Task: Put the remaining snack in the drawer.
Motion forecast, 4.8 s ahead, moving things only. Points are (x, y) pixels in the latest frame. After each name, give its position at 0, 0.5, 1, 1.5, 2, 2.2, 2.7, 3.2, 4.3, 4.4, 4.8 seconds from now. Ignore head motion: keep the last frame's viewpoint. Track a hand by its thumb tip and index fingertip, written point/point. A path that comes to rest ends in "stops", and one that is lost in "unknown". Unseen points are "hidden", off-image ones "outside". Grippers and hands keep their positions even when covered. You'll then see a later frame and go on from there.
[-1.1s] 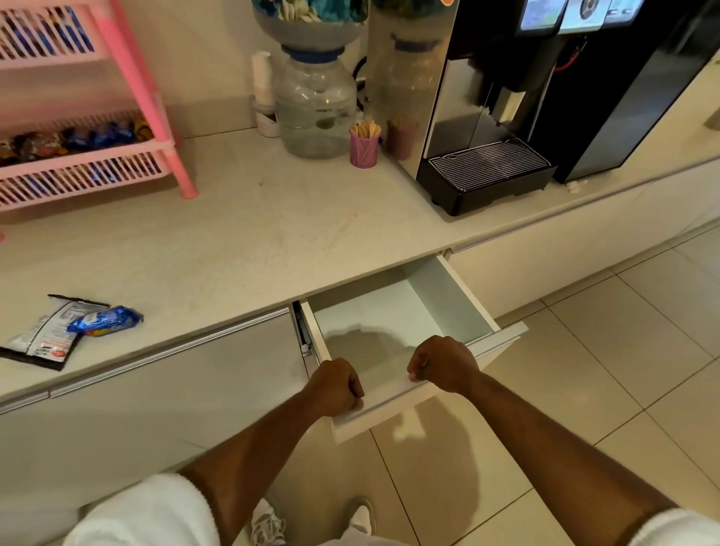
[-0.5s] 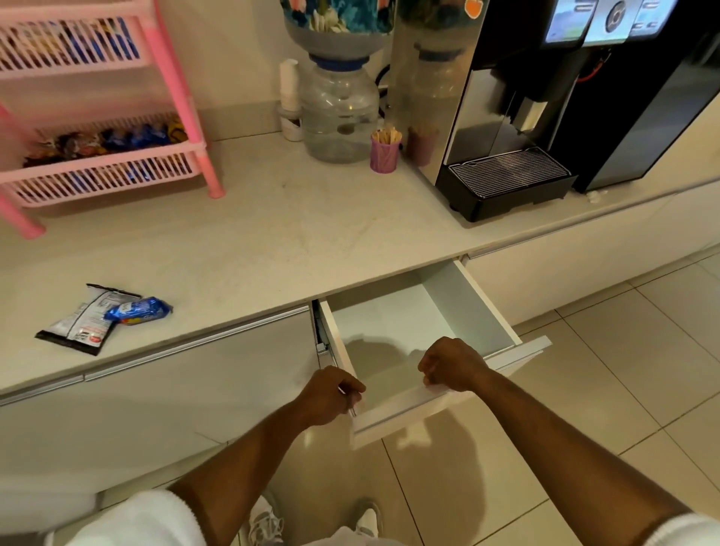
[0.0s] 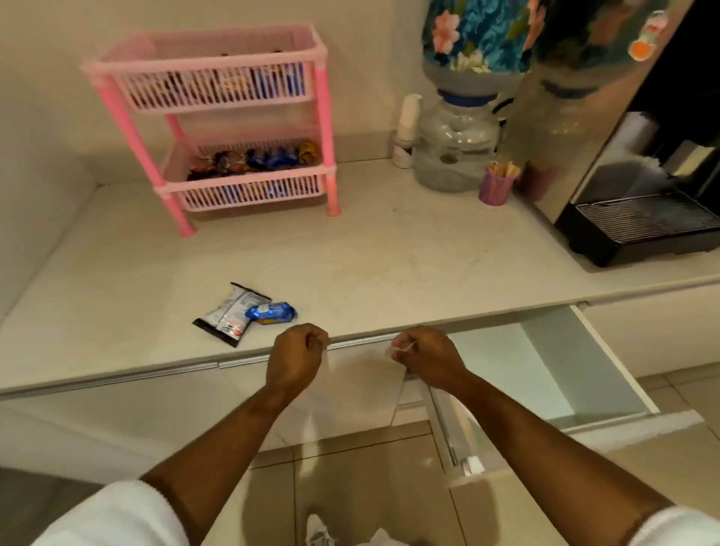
black and white snack packet: (231, 314) (231, 314) (244, 311) (299, 299) (457, 319) (504, 343) (509, 373) (473, 393) (479, 413) (478, 415) (467, 411)
small blue snack packet: (271, 313) (262, 313) (270, 316) (335, 303) (481, 321) (512, 338) (511, 368) (507, 393) (501, 406) stops
left hand: (314, 339)/(329, 340) (222, 310)/(203, 295) (241, 310)/(229, 305) (308, 302)/(305, 285) (461, 336)/(464, 310) (504, 355)/(509, 333) (509, 350)/(522, 371) (494, 410)/(481, 376) (494, 434)/(474, 408) (486, 432)/(470, 412) (470, 428)/(455, 400)
right hand: (393, 354)/(395, 354) (261, 329)/(266, 298) (268, 326)/(272, 304) (324, 310)/(332, 301) (477, 320)/(475, 319) (508, 343)/(506, 336) (505, 371)/(499, 370) (499, 400)/(506, 404) (495, 417)/(503, 413) stops

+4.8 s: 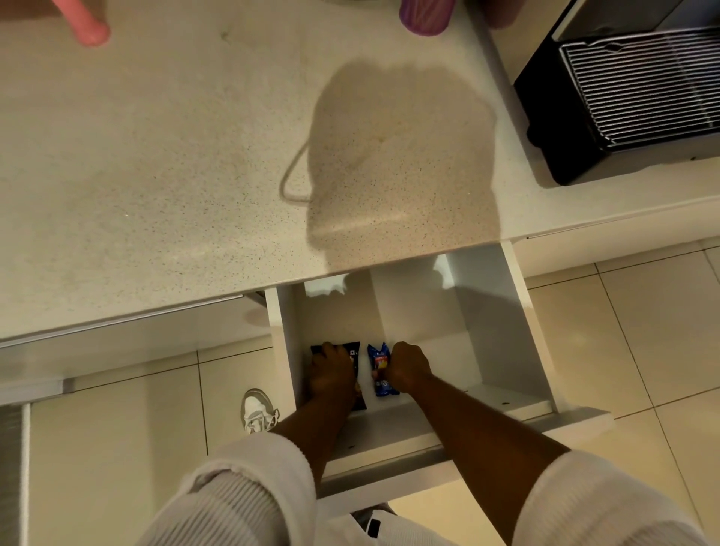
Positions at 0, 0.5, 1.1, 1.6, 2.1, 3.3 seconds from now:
white drawer: (413, 364) (413, 364) (418, 381) (408, 409) (398, 368) (395, 300)
black and white snack packet: (339, 374) (336, 370) (321, 464) (321, 464) (321, 464) hidden
small blue snack packet: (381, 368) (384, 376) (375, 456) (375, 456) (375, 456) hidden
left hand: (343, 389)/(332, 351) (373, 384)/(365, 369) (354, 490)/(341, 483) (321, 535)/(322, 526) (304, 469)/(306, 465) (259, 308)/(261, 279)
right hand: (375, 374)/(393, 365) (382, 365)/(397, 366) (448, 455)/(450, 449) (442, 498)/(440, 493) (431, 432)/(422, 424) (387, 285)/(402, 262)

